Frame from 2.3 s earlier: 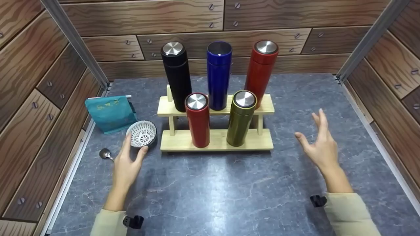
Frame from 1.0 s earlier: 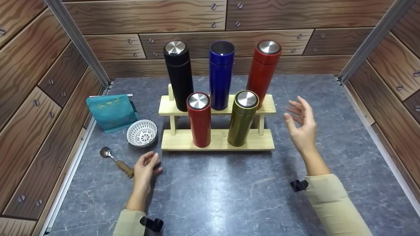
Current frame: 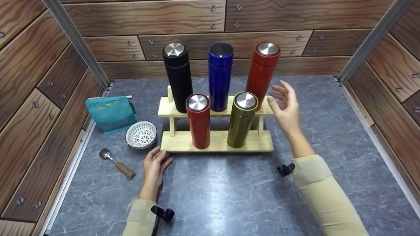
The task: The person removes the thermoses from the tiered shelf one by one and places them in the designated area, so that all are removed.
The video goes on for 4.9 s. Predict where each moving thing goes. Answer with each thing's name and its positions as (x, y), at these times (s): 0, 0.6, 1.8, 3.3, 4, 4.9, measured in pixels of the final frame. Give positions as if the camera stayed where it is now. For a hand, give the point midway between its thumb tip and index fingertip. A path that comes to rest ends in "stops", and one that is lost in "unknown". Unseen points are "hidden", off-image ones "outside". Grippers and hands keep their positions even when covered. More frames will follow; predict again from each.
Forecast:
red thermos with silver lid: (261, 74) (261, 74) (265, 77) (303, 78) (306, 85) (296, 96)
right hand: (278, 94) (272, 82) (267, 86) (304, 86) (308, 91) (300, 100)

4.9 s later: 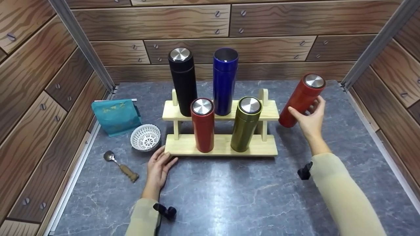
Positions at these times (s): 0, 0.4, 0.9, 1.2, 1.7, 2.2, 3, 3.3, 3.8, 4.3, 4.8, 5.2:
red thermos with silver lid: (301, 100) (299, 102) (298, 106) (298, 108) (299, 110) (298, 112) (299, 107) stops
right hand: (304, 104) (301, 105) (300, 109) (301, 111) (302, 114) (305, 114) (323, 106) (326, 102) (314, 93) (292, 89) (270, 81) (256, 76)

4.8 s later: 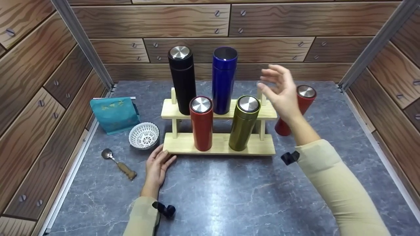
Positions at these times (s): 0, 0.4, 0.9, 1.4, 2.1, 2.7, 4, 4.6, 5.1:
blue thermos: (223, 80) (223, 80) (223, 80) (223, 80) (225, 80) (233, 81) (268, 77) (281, 85) (292, 92)
right hand: (269, 81) (255, 75) (242, 69) (234, 64) (232, 66) (242, 66) (280, 62) (295, 71) (309, 78)

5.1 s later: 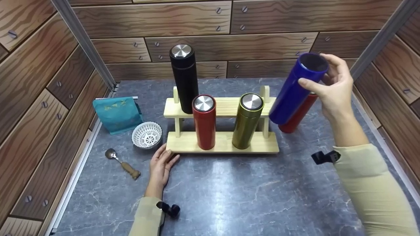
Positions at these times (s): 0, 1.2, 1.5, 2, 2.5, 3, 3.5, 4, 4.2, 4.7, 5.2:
blue thermos: (296, 89) hidden (327, 107) (330, 110) (328, 110) (323, 109) (321, 112) (321, 112) (321, 113) (328, 114) (328, 114)
right hand: (313, 75) (355, 90) (360, 93) (359, 95) (354, 96) (349, 97) (345, 100) (341, 101) (342, 101) (345, 104) (354, 105)

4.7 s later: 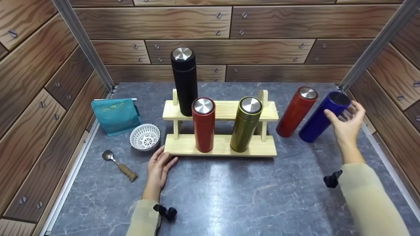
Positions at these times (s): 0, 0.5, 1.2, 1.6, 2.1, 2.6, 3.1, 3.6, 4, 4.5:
right hand: (341, 110) (350, 110) (362, 102) (360, 97) (348, 93) (328, 87) (298, 79) (271, 71) (246, 64) (223, 65)

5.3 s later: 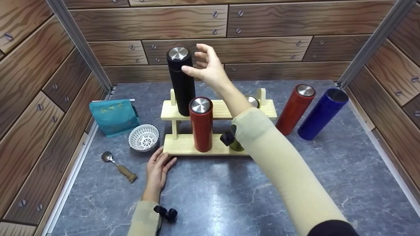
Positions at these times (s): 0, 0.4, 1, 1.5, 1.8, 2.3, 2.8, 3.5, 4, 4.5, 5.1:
black thermos with silver lid: (182, 81) (183, 82) (183, 82) (190, 79) (196, 76) (209, 74) (226, 75) (251, 75) (270, 77) (289, 81) (307, 95)
right hand: (197, 62) (189, 64) (187, 67) (194, 64) (201, 62) (216, 60) (235, 61) (263, 62) (282, 64) (304, 68) (324, 81)

